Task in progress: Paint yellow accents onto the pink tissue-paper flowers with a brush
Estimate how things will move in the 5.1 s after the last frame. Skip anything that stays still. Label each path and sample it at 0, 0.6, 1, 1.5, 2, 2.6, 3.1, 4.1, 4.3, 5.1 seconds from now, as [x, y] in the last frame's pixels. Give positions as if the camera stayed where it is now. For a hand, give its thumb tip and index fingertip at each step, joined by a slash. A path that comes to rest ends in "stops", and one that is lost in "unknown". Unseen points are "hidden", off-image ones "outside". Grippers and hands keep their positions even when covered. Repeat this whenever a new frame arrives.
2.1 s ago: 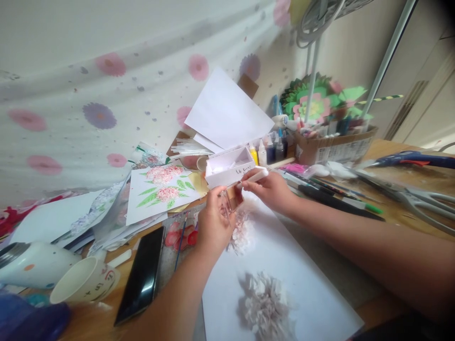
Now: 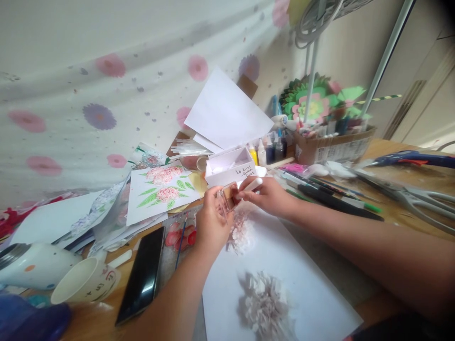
small eyeshadow palette: [227, 200] [229, 200] [229, 199] [229, 198] [231, 198] [231, 198] [232, 202] [232, 200] [233, 200] [216, 192]
white-handled makeup brush: [249, 188] [253, 178] [252, 179] [255, 187] [256, 193] [255, 205] [255, 198] [256, 196] [255, 196] [266, 186]
left hand: [231, 211]/[223, 189] [231, 212]/[224, 189] [231, 211]/[223, 188] [232, 211]/[223, 188] [235, 202]/[228, 189] [238, 202]/[233, 191] [238, 203]/[233, 191] [237, 201]/[231, 191] [238, 202]/[232, 191] [219, 191]/[212, 182]
right hand: [237, 192]/[238, 190] [241, 183]/[241, 181] [240, 185]/[241, 183] [242, 193]/[242, 190] [245, 197]/[243, 189] [247, 205]/[245, 195] [245, 201]/[243, 190] [243, 202]/[241, 192] [244, 201]/[243, 190] [254, 190]/[253, 183]

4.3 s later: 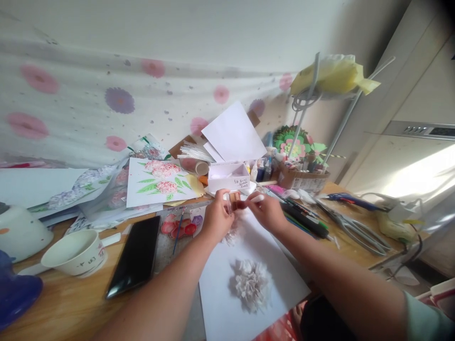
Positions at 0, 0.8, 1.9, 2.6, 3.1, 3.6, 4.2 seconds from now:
small eyeshadow palette: [232, 201] [221, 191] [263, 221] hidden hidden hidden hidden
white-handled makeup brush: [252, 200] [261, 194] [277, 203] [294, 196] hidden hidden hidden
white sheet with tissue-paper flowers: [247, 267] [247, 267] [247, 267] [247, 267] [247, 267] [248, 257] outside
left hand: [237, 202]/[233, 194] [224, 190]/[219, 183] [259, 241]/[252, 205] [179, 243]/[182, 247] [193, 227]/[189, 217] [201, 327]/outside outside/[260, 335]
right hand: [243, 202]/[242, 194] [252, 195]/[251, 190] [264, 209]/[263, 202] [292, 202]/[291, 195] [300, 304]/[279, 263] [307, 273]/[298, 262] outside/[363, 320]

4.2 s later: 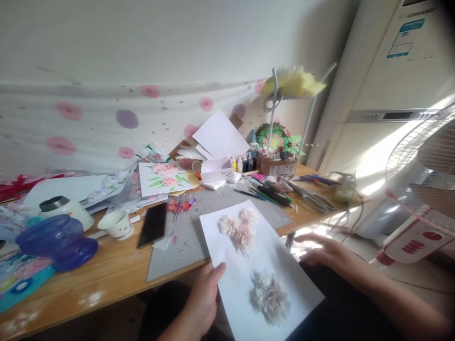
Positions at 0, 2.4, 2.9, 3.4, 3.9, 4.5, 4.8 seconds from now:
white-handled makeup brush: hidden hidden [232, 228] [222, 232] [215, 215] [211, 226] [211, 216]
white sheet with tissue-paper flowers: [255, 265] [244, 237] [242, 238] [240, 241] stops
left hand: [231, 260]/[232, 260] [229, 278]/[231, 296] [233, 282]/[236, 298] [229, 286]/[235, 303] [225, 288]/[233, 304] [223, 288]/[231, 303] [228, 287]/[232, 303]
right hand: [303, 249]/[294, 245] [280, 179]/[280, 175] [233, 223]/[235, 226] [222, 217]/[222, 213] [211, 208]/[211, 204] [214, 226]/[213, 225] [213, 221]/[213, 220]

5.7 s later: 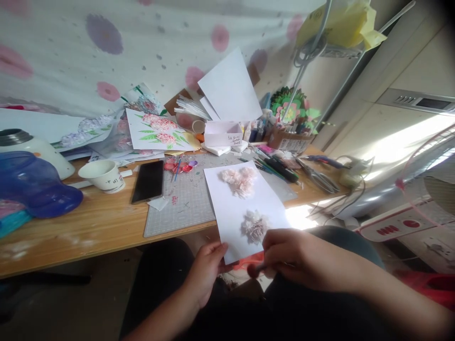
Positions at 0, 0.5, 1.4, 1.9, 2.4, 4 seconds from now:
white-handled makeup brush: [262, 268] [265, 257] [272, 200] [288, 262] [281, 243] [236, 162]
left hand: [233, 240]/[234, 247] [233, 238]/[234, 243] [231, 240]/[235, 245] [231, 237]/[232, 241] [232, 240]/[235, 245] [229, 249]/[231, 264]
right hand: [266, 252]/[254, 262] [275, 264]/[268, 274] [271, 192]/[276, 194] [298, 256]/[295, 266] [290, 245]/[287, 254] [231, 152]/[231, 149]

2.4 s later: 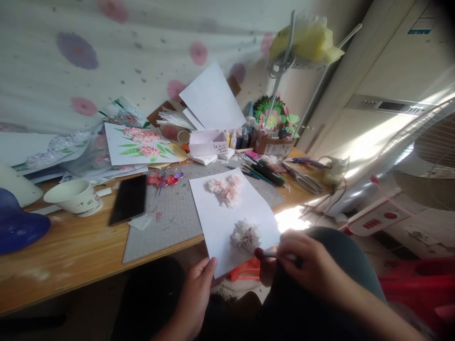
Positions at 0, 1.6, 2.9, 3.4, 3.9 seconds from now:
white-handled makeup brush: [272, 254] [223, 172] [229, 163] [225, 172] [265, 191]
white sheet with tissue-paper flowers: [234, 215] [240, 222] hidden hidden hidden
left hand: [222, 255]/[226, 260] [221, 265]/[224, 282] unknown
right hand: [280, 255]/[277, 265] [217, 162]/[218, 159] [233, 161]/[233, 156] [230, 163]/[230, 159] [265, 181]/[263, 178]

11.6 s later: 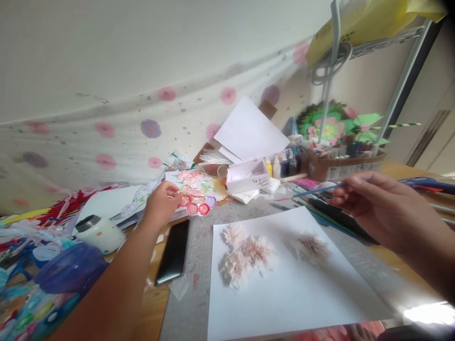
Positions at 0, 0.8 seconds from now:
thin blue paintbrush: [323, 189] [284, 217]
clear flower-shaped paint palette: [196, 201] [238, 221]
left hand: [184, 190]/[181, 188] [224, 218]/[221, 214]
right hand: [344, 177]/[349, 183] [297, 208]/[301, 211]

